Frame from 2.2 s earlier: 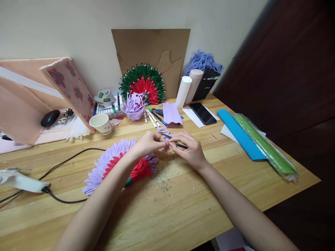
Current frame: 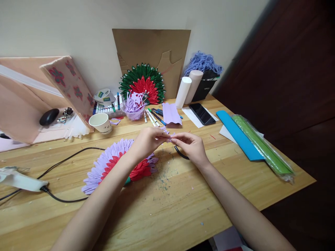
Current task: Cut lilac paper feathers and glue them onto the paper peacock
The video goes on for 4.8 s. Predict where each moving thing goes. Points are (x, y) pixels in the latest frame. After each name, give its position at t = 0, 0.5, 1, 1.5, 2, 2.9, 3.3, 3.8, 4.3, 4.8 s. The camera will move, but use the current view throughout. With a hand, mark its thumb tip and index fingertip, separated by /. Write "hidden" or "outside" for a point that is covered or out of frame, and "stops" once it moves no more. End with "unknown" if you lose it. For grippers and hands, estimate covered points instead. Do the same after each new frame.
left hand: (169, 140)/(172, 138) (168, 140)/(172, 140) (168, 142)/(168, 143) (163, 137)/(162, 138) (165, 139)/(164, 140) (166, 138)/(166, 142) (166, 139)/(166, 140) (167, 139)/(168, 136) (167, 139)/(169, 137) (171, 139)/(169, 136)

